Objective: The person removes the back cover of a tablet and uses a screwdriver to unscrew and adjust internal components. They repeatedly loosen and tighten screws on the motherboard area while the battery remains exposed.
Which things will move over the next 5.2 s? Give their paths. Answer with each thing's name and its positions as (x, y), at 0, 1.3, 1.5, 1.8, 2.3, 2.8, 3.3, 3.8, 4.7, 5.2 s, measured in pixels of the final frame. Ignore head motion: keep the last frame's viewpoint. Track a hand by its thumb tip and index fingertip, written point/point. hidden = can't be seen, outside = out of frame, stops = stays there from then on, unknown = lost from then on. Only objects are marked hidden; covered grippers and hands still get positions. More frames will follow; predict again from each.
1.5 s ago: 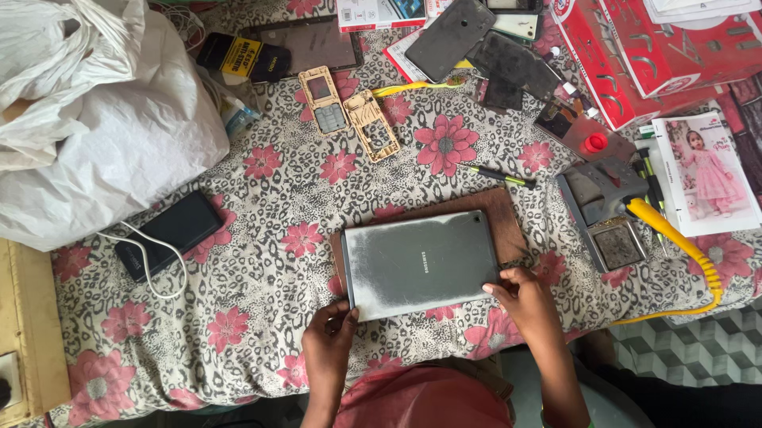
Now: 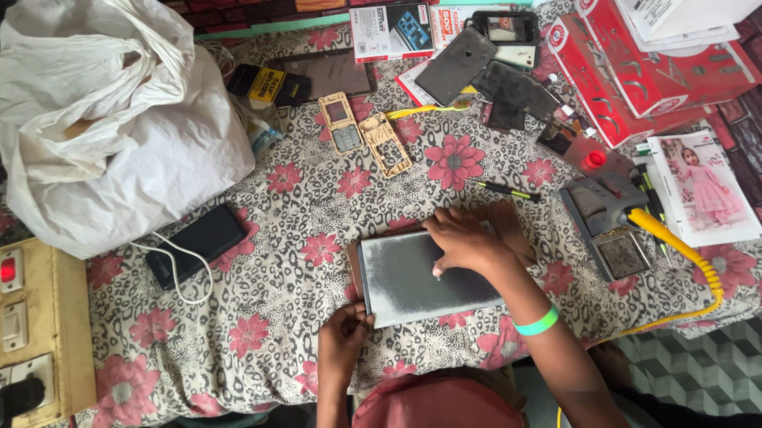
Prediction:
grey tablet back cover: (429, 273) (436, 277) (439, 282) (429, 311) (459, 363) (299, 297) (241, 263) (255, 269) (251, 264) (251, 264)
tablet body with battery and motherboard: (429, 273) (438, 274) (441, 273) (442, 271) (447, 270) (450, 269) (450, 269) (450, 269) (451, 263) (447, 262)
black and green screwdriver: (506, 190) (506, 190) (506, 190) (506, 190) (506, 190) (506, 190) (506, 190) (584, 220) (603, 270) (601, 283)
left hand: (372, 319)/(365, 307) (393, 329)/(361, 310) (389, 329)/(362, 315) (381, 336)/(360, 323) (363, 373)/(367, 346) (240, 332)/(234, 310) (207, 307)/(193, 296) (272, 298)/(253, 293) (425, 318)/(395, 264) (425, 318)/(393, 268)
right hand: (441, 275)/(429, 225) (443, 260)/(432, 225) (448, 261)/(437, 240) (490, 314)/(461, 288) (486, 427)/(475, 395) (578, 360)/(576, 330) (543, 216)/(540, 195) (590, 214)/(605, 206) (620, 271)/(636, 268) (582, 287)/(640, 278)

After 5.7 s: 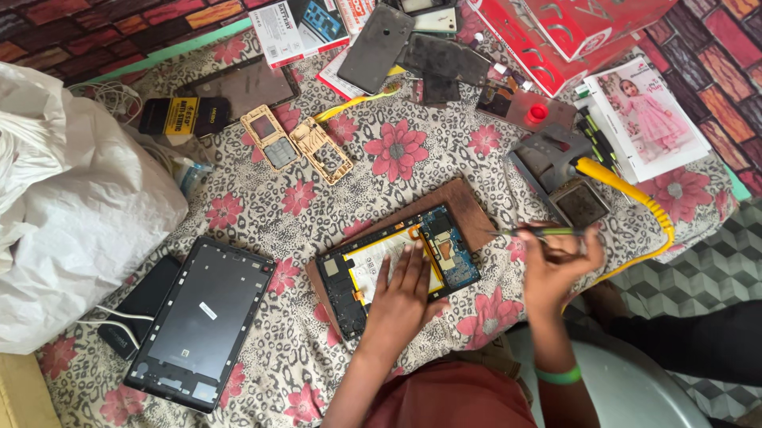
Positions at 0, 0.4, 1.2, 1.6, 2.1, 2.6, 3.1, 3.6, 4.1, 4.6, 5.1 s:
black and green screwdriver: (548, 232) (474, 212) (461, 203) (456, 197) (444, 195) (439, 191) (444, 185) (439, 193) (450, 187) (444, 194) (448, 197)
left hand: (447, 306)/(420, 258) (455, 293)/(430, 243) (455, 292)/(428, 244) stops
right hand: (526, 232)/(587, 227) (459, 217)/(499, 211) (450, 211)/(482, 198) (450, 202)/(473, 186) (438, 206)/(463, 178) (431, 199)/(451, 170) (438, 197)/(454, 160) (440, 207)/(448, 183) (451, 197)/(468, 170) (446, 210)/(462, 182) (442, 207)/(469, 187)

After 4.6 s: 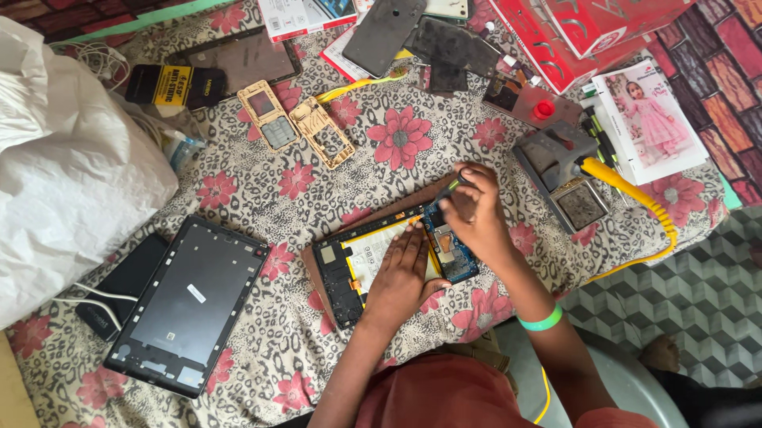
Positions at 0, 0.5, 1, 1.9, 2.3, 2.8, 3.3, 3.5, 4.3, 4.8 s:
right hand: (448, 204)/(469, 177) (444, 201)/(476, 183) (443, 191)/(470, 158) (443, 196)/(452, 170) (447, 193)/(467, 162) (446, 204)/(466, 173) (445, 202)/(477, 168) (450, 188)/(476, 158) (437, 208)/(454, 178) (446, 198)/(478, 169)

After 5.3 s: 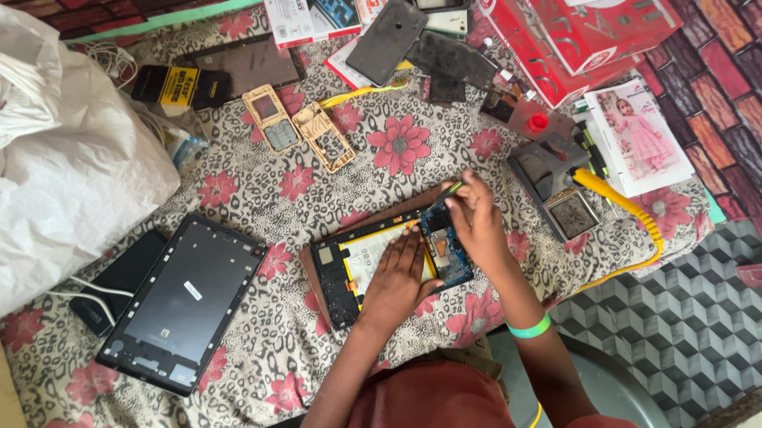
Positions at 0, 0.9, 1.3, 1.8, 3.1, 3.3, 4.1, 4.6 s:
black and green screwdriver: (451, 190) (447, 191) (443, 191) (449, 192) (445, 197) (443, 196) (437, 200) (431, 198)
left hand: (441, 284)/(417, 238) (440, 284)/(419, 240) (440, 282)/(419, 239) (441, 281)/(420, 238) (418, 234)/(418, 220) (419, 231)/(421, 213) (422, 222)/(426, 207) (419, 226)/(421, 213)
right hand: (449, 204)/(467, 172) (441, 205)/(463, 173) (439, 204)/(454, 173) (437, 209)/(468, 179) (439, 200)/(456, 176) (446, 205)/(457, 175) (430, 205)/(445, 179) (424, 212)/(439, 184)

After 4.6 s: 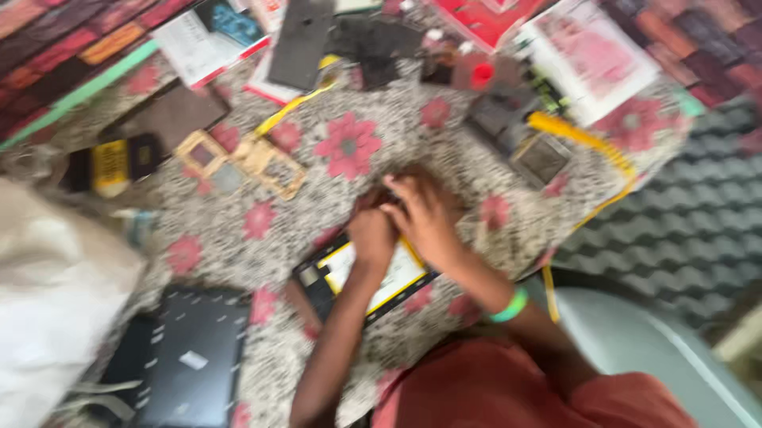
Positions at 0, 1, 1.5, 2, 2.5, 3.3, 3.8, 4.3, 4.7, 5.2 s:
tablet body with battery and motherboard: (369, 269) (372, 280) (374, 273) (376, 272) (376, 275) (373, 274) (372, 272) (376, 269) (377, 261) (377, 255)
black and green screwdriver: (388, 194) (397, 190) (400, 195) (402, 191) (401, 189) (399, 181) (394, 181) (406, 158) (412, 145) (503, 198)
left hand: (393, 216)/(391, 203) (401, 220)/(392, 207) (401, 211)/(394, 197) (396, 214)/(392, 199) (403, 212)/(395, 197) (395, 217)/(389, 202) (396, 213)/(389, 199) (397, 211)/(394, 193) (401, 205)/(395, 195) (211, 351)/(211, 340)
right hand: (387, 208)/(391, 180) (394, 199)/(400, 171) (397, 201)/(407, 181) (396, 202)/(409, 170) (391, 202)/(403, 171) (401, 198)/(402, 165) (398, 197)/(397, 166) (400, 201)/(408, 168) (410, 168)/(421, 138) (497, 205)/(539, 174)

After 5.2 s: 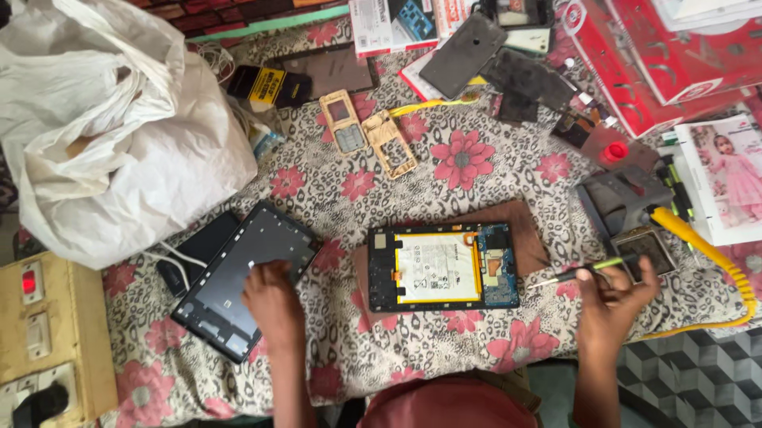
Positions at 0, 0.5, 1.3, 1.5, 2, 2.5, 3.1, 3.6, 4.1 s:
black and green screwdriver: (589, 269) (587, 281) (557, 240) (540, 238) (534, 228) (520, 220) (515, 218) (499, 210) (489, 206)
left hand: (280, 273)/(284, 264) (259, 281)/(260, 277) (478, 281)/(458, 238) (486, 278)/(467, 230) (486, 277)/(470, 233) (485, 277)/(468, 234) (484, 275)/(467, 234) (478, 274)/(470, 240) (486, 274)/(467, 233)
right hand: (580, 272)/(639, 262) (577, 285)/(631, 271) (546, 249)/(601, 245) (527, 245)/(571, 238) (521, 237)/(559, 225) (507, 229)/(544, 212) (503, 228)/(539, 209) (488, 217)/(515, 198) (487, 216)/(502, 192)

